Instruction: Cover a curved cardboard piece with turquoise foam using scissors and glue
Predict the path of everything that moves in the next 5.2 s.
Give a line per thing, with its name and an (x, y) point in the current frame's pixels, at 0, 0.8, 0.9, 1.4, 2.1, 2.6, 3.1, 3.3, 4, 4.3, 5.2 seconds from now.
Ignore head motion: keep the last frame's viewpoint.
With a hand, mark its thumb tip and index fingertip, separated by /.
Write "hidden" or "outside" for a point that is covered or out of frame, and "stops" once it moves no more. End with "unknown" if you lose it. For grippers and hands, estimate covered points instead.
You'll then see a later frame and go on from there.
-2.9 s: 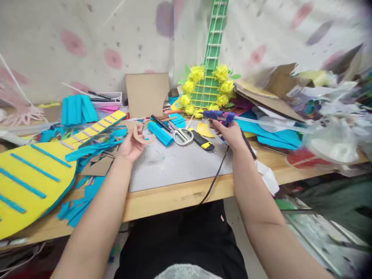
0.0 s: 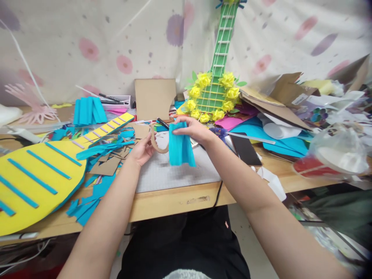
turquoise foam sheet: (181, 146) (192, 144) (193, 145) (194, 145) (173, 156) (173, 154) (175, 153) (174, 154) (176, 151) (176, 150) (155, 133)
left hand: (151, 134)/(155, 133) (147, 134)/(153, 132) (148, 134)/(154, 133) (153, 135)/(158, 135) (161, 139)/(167, 140) (163, 140)/(168, 140) (160, 136)/(168, 140) (167, 142)/(168, 141) (165, 142)/(164, 141) (165, 142)/(164, 141) (162, 137)/(156, 135)
right hand: (173, 130)/(172, 125) (182, 136)/(181, 125) (183, 136)/(183, 126) (191, 127)/(191, 126) (164, 132)/(164, 130) (165, 132)/(166, 130) (165, 134)/(167, 127) (165, 134)/(167, 127) (176, 144)/(171, 129) (176, 144)/(172, 129) (162, 138)/(176, 127)

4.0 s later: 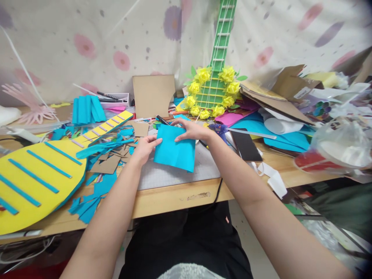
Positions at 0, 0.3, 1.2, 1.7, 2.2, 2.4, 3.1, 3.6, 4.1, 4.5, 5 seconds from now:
turquoise foam sheet: (175, 148) (175, 147) (154, 131) (156, 132) (160, 132) (160, 134) (164, 133) (165, 134) (161, 137) (160, 137) (158, 133)
left hand: (164, 140)/(163, 139) (164, 139)/(163, 139) (161, 134)/(155, 132) (166, 138)/(160, 133) (170, 141)/(163, 134) (168, 139)/(161, 134) (172, 141)/(163, 133) (157, 132)/(155, 135) (151, 130)/(149, 132) (146, 129)/(146, 132) (147, 130)/(145, 132)
right hand: (175, 141)/(170, 126) (175, 141)/(171, 126) (161, 135)/(175, 125) (167, 132)/(177, 122) (170, 130)/(179, 125) (170, 130)/(179, 125) (172, 132)/(179, 126) (172, 132)/(180, 125) (170, 133)/(176, 126) stops

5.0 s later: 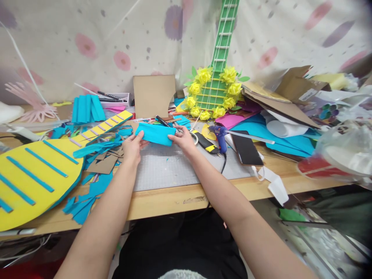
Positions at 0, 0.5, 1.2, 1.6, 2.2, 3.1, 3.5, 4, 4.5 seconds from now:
turquoise foam sheet: (156, 134) (158, 133) (158, 132) (158, 136) (162, 137) (159, 132) (151, 131) (140, 127) (136, 127)
white-handled scissors: (191, 136) (191, 136) (191, 136) (191, 136) (191, 136) (191, 136) (191, 136) (181, 135) (182, 133)
left hand: (144, 130)/(142, 133) (142, 130)/(140, 134) (149, 133)/(146, 134) (159, 138)/(154, 133) (162, 141)/(157, 136) (165, 142)/(160, 137) (164, 142)/(159, 136) (154, 137)/(150, 135) (146, 131)/(143, 133)
right hand: (168, 135)/(175, 128) (166, 137)/(174, 129) (162, 141)/(173, 125) (165, 139)/(173, 124) (168, 135)/(177, 123) (172, 130)/(179, 123) (172, 129)/(176, 124) (181, 140)/(186, 135) (180, 138)/(181, 140)

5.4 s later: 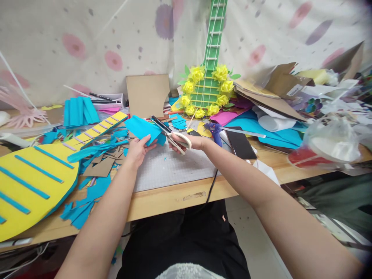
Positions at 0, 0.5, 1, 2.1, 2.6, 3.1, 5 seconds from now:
turquoise foam sheet: (145, 130) (145, 130) (149, 130) (157, 134) (158, 135) (151, 131) (155, 143)
white-handled scissors: (173, 139) (175, 138) (176, 139) (172, 136) (172, 135) (172, 127) (174, 138)
left hand: (151, 135)/(150, 135) (151, 136)/(150, 135) (156, 138)/(154, 137) (163, 143)/(160, 142) (163, 144)/(161, 143) (159, 142)/(158, 140) (150, 134)/(148, 131)
right hand: (170, 134)/(170, 148) (171, 139)/(175, 146) (172, 137)/(173, 148) (168, 133)/(175, 147) (167, 136)/(176, 146) (169, 122)/(171, 135) (173, 145)/(176, 145)

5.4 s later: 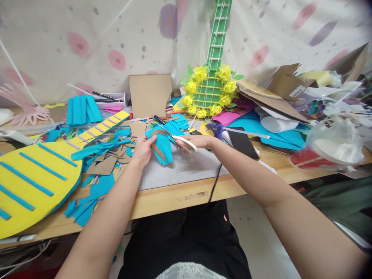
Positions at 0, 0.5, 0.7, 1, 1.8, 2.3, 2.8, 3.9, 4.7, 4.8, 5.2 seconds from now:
right hand: (174, 145)/(179, 148) (178, 144)/(182, 148) (179, 145)/(184, 147) (180, 146)/(185, 148) (180, 146)/(184, 149) (181, 146)/(185, 147) (180, 148)/(186, 146) (182, 149)/(188, 145) (182, 144)/(185, 143) stops

